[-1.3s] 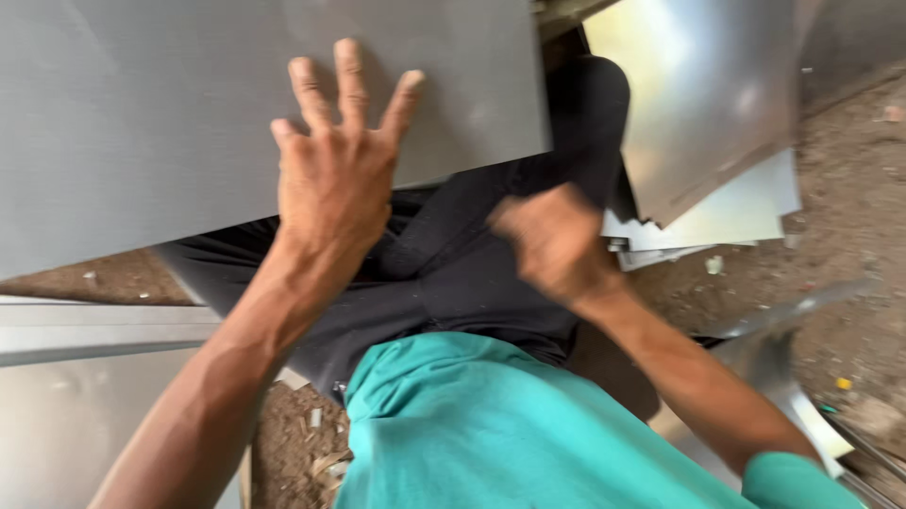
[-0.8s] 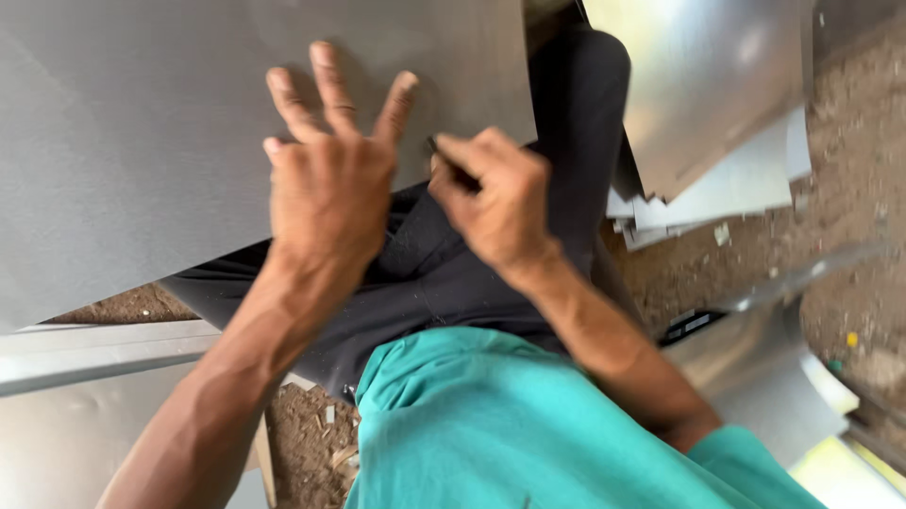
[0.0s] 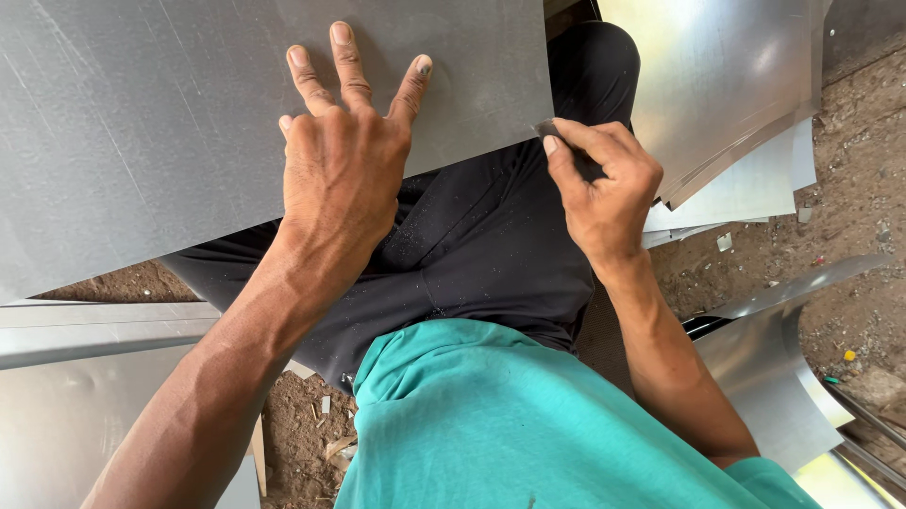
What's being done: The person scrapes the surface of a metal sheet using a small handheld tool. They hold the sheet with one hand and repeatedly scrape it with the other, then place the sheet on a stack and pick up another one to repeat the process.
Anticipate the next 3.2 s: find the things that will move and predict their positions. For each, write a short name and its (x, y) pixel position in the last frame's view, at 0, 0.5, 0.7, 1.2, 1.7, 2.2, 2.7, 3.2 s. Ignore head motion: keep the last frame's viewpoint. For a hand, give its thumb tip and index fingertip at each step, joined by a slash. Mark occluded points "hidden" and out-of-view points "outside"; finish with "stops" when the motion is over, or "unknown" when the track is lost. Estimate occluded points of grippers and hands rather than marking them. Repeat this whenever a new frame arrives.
large grey metal sheet: (234, 85) (189, 58) (161, 86) (170, 93) (222, 97) (175, 139) (153, 191) (180, 188)
small dark metal scraping tool: (563, 144) (565, 136) (481, 25) (485, 45) (608, 147) (407, 49) (449, 99) (488, 144)
left hand: (357, 140)/(416, 63) (277, 153)/(361, 83) (270, 155)/(343, 91) (274, 164)/(344, 87) (147, 216)/(221, 129) (284, 242)/(325, 152) (280, 246)/(323, 151) (329, 239)/(348, 130)
right hand: (552, 139)/(560, 118) (563, 138)/(566, 123) (491, 36)/(485, 26) (510, 55)/(484, 58) (610, 124)/(588, 106) (422, 41)/(411, 38) unknown

